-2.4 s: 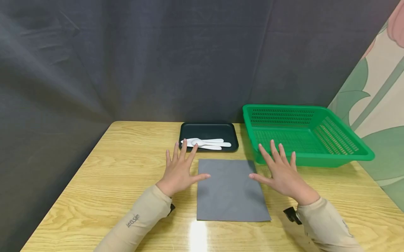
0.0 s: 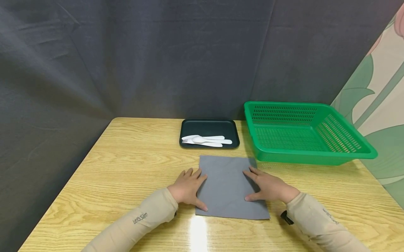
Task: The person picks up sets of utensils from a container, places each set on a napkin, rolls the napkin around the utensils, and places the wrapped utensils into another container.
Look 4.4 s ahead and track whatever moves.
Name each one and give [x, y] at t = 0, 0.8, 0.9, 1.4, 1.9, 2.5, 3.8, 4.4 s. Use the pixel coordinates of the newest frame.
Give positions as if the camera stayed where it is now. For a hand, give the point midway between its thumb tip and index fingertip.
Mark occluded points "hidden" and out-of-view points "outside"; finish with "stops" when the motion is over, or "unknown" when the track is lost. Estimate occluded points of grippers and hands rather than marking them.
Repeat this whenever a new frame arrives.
right hand: [249, 185] [251, 192] [251, 193] [252, 199] [251, 184] [250, 187] [251, 193] [252, 192]

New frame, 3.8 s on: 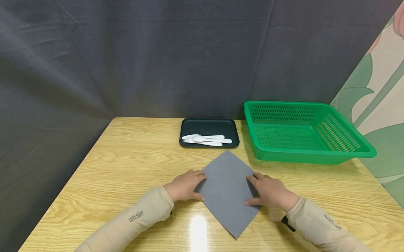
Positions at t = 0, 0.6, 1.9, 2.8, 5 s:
right hand: [251, 191] [252, 191] [236, 160] [229, 147] [231, 142]

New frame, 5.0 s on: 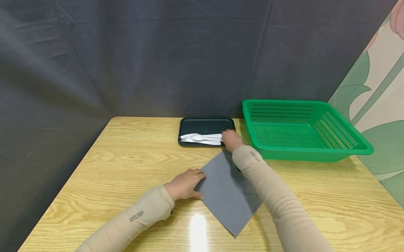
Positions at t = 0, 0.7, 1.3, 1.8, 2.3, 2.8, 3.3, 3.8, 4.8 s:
white plastic spoon: [209, 139] [209, 136] [208, 131] [209, 131] [208, 129] [209, 129] [210, 130] [211, 131] [214, 133]

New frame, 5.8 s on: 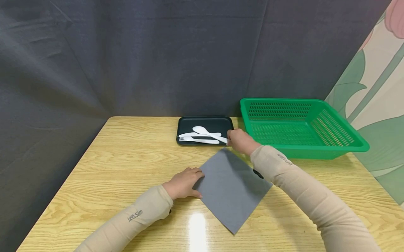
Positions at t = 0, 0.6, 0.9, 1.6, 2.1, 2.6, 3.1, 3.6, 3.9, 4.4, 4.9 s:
white plastic spoon: [211, 136] [211, 140] [213, 140] [214, 144] [215, 146] [219, 148] [221, 152] [223, 156] [222, 158] [223, 161] [223, 164]
right hand: [233, 144] [233, 148] [234, 149] [234, 155] [235, 158] [237, 161] [238, 166] [237, 172] [237, 174] [237, 178] [235, 181]

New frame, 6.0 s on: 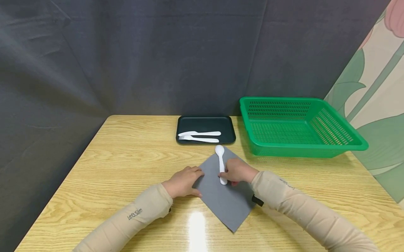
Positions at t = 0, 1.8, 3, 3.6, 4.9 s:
right hand: [228, 178] [225, 178] [228, 168] [225, 154] [220, 139]

